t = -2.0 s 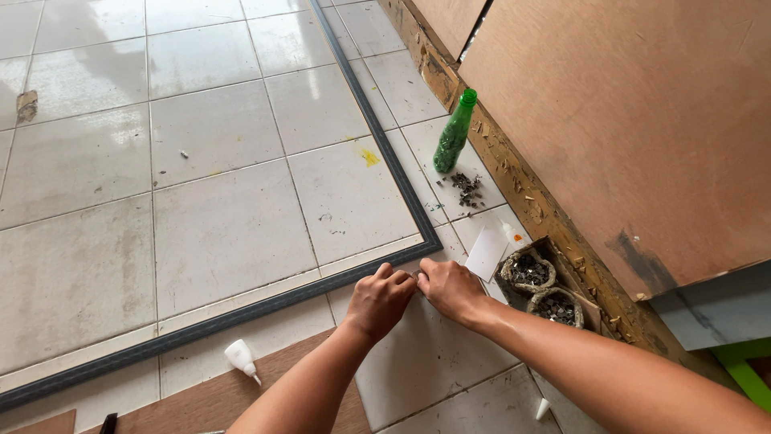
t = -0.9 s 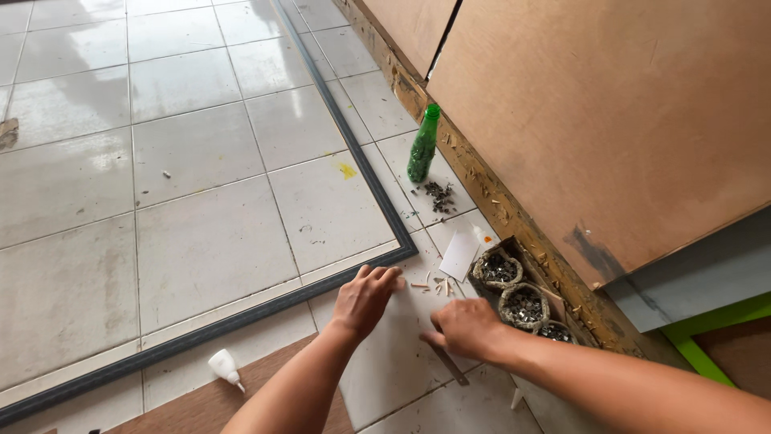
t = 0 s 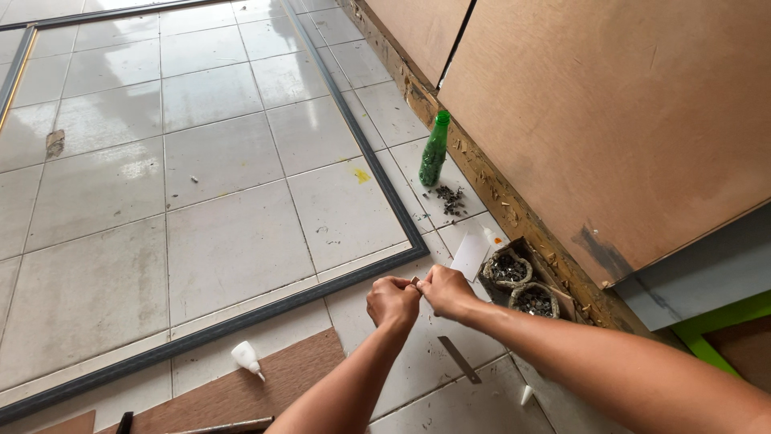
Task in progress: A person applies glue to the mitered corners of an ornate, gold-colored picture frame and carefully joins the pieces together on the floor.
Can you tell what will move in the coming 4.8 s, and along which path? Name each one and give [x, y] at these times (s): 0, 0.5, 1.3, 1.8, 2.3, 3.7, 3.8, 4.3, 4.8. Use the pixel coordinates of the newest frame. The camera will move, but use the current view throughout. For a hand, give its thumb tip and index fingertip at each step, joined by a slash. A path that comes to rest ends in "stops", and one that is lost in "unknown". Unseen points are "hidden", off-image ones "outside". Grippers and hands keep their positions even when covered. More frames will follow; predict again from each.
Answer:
small triangular plywood piece: [414, 283] [412, 281] [402, 295] [404, 296] [402, 294] [394, 301] [396, 304] [392, 297] [397, 301]
metal cutter blade: [459, 359] [459, 359] [455, 354] [424, 317] [415, 294] [425, 313] [425, 307] [411, 293] [406, 301]
left hand: [414, 292]/[415, 287] [411, 286]/[412, 282] [405, 303]/[401, 298] [406, 307]/[402, 304] [406, 305]/[403, 302] [398, 317]/[394, 305] [403, 321]/[396, 307] [392, 305]/[390, 306] [397, 307]/[393, 312]
right hand: [418, 287]/[422, 296] [415, 279]/[409, 288] [451, 353]/[448, 351] [441, 327]/[436, 323] [426, 308]/[422, 301] [437, 316]/[433, 312] [435, 316]/[435, 316] [418, 313]/[415, 301] [407, 305]/[411, 313]

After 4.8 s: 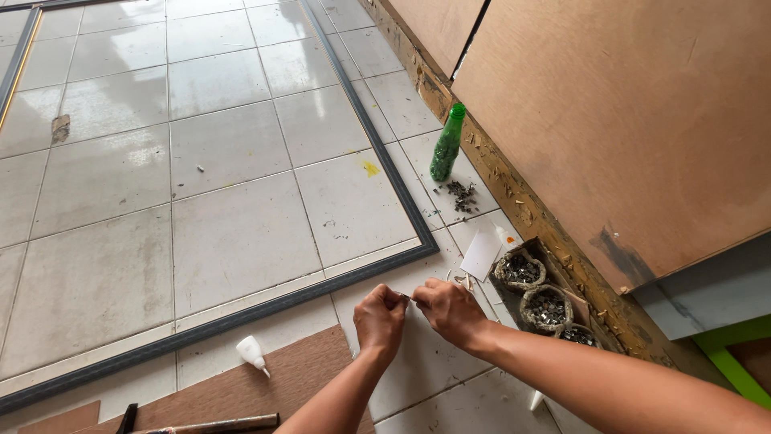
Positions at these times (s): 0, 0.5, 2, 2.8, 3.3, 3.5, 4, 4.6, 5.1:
small triangular plywood piece: [406, 299] [404, 298] [383, 307] stops
metal cutter blade: [417, 301] [416, 302] [396, 297] [394, 308] [395, 321] [394, 319] [387, 314] [384, 307] [387, 312]
left hand: [406, 305]/[402, 311] [405, 305]/[402, 310] [385, 300]/[383, 313] [373, 310]/[373, 315] stops
right hand: [416, 305]/[421, 313] [415, 306]/[412, 310] [385, 311]/[393, 312] [403, 325]/[397, 314] [399, 333]/[389, 319] [400, 330]/[388, 318] [393, 327]/[384, 316] [393, 321]/[383, 312] [390, 320]/[385, 316]

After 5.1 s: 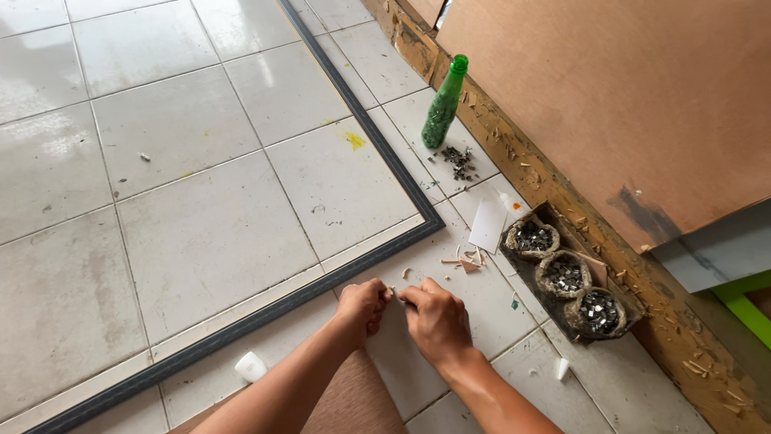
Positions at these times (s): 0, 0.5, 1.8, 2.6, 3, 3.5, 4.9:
metal cutter blade: [402, 300] [427, 306] [415, 303] [424, 310] [424, 311] [425, 310] [400, 292]
left hand: [382, 300]/[387, 305] [389, 299]/[390, 308] [399, 301]/[387, 312] [391, 304]/[388, 310] [392, 303]/[381, 310] [392, 305]/[383, 311] [389, 299]/[379, 305]
right hand: [406, 308]/[401, 305] [432, 328]/[435, 319] [428, 325]/[423, 313] [429, 325]/[418, 310] [425, 318]/[419, 315] [426, 317]/[421, 315] [423, 308]/[411, 310]

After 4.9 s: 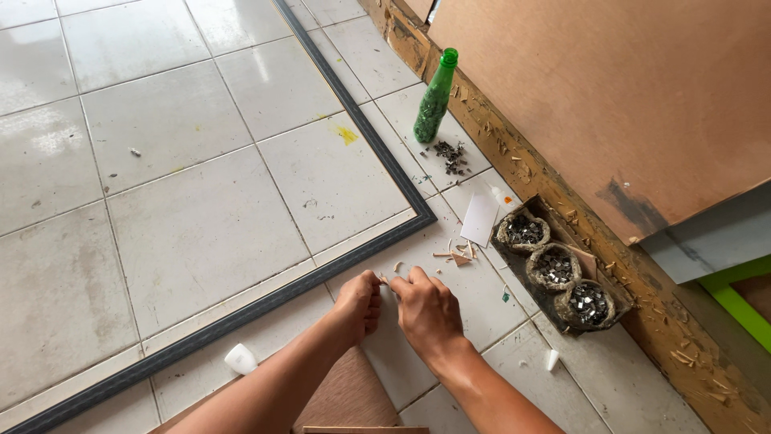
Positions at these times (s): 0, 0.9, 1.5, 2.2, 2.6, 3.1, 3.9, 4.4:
left hand: [379, 292]/[369, 297] [381, 284]/[376, 292] [373, 279]/[366, 284] [374, 278]/[367, 286] [376, 279]/[370, 285] [376, 276]/[371, 284] [380, 289]/[374, 293] [384, 283]/[380, 292]
right hand: [412, 301]/[401, 302] [407, 292]/[396, 295] [405, 290]/[396, 285] [402, 292]/[400, 287] [396, 287]/[389, 286] [395, 286]/[386, 289] [399, 297]/[397, 290] [398, 292]/[393, 290]

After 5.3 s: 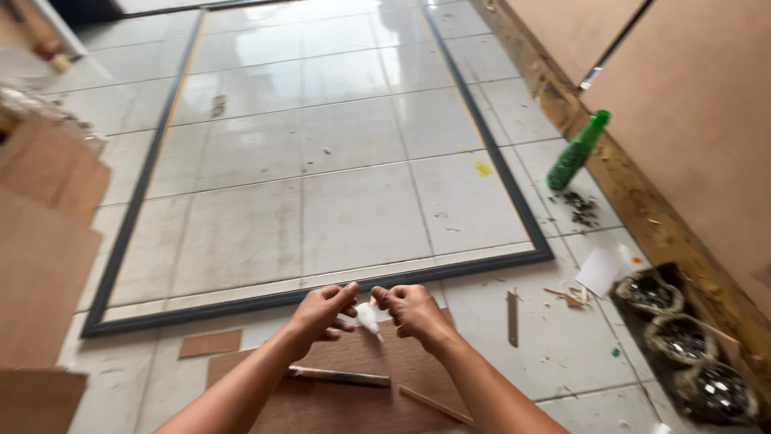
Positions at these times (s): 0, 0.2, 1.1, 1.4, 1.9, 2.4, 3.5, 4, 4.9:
small triangular plywood piece: [373, 299] [332, 316] hidden hidden hidden hidden [476, 325] stops
white glue bottle: [367, 318] [360, 315] [524, 277] [552, 267] [564, 287] [534, 311] [532, 317] stops
large dark picture frame: [545, 254] [545, 254] [545, 254] [541, 258] [534, 271] stops
small rectangular plywood piece: [211, 344] [211, 344] [211, 344] [211, 344] [211, 344] [211, 344] [211, 344] [211, 344] [426, 233]
left hand: [362, 292]/[361, 309] [337, 318]/[339, 315] [477, 280]/[465, 269] [486, 284]/[473, 274] [504, 289]/[507, 277] [482, 317]/[507, 318] [462, 283]/[459, 279] [244, 329]/[248, 322] [418, 244]/[412, 237]
right hand: [374, 297]/[380, 317] [356, 307]/[362, 322] [520, 288]/[516, 280] [548, 277]/[543, 269] [556, 295]/[551, 295] [527, 322]/[529, 310] [540, 292]/[543, 287] [295, 327]/[291, 323] [424, 249]/[422, 232]

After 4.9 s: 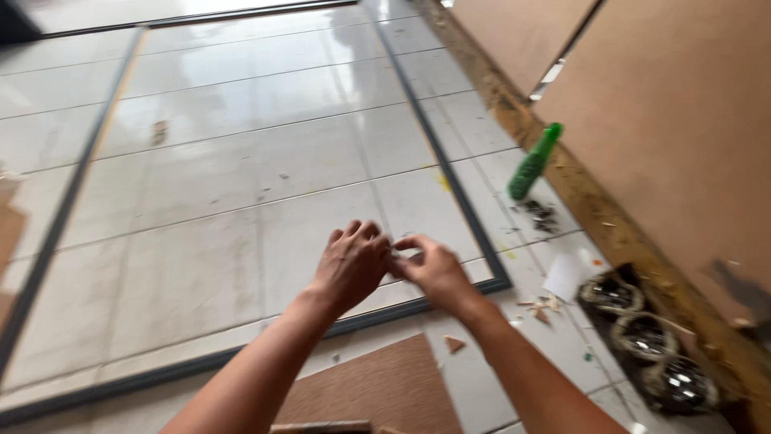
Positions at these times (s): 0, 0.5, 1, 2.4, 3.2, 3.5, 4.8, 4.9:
small rectangular plywood piece: [395, 259] [525, 277] [504, 277] stops
left hand: [388, 268]/[381, 261] [488, 303]/[482, 286] [477, 294]/[484, 281] [501, 268]/[509, 258] [494, 248]/[504, 233] [501, 260]/[495, 237] [513, 265]/[507, 227] [512, 262]/[504, 227]
right hand: [395, 273]/[391, 254] [531, 290]/[542, 273] [524, 289]/[519, 273] [575, 272]/[567, 274] [569, 229]/[556, 217] [570, 218]/[531, 205] [519, 215]/[511, 211] [529, 203]/[513, 215]

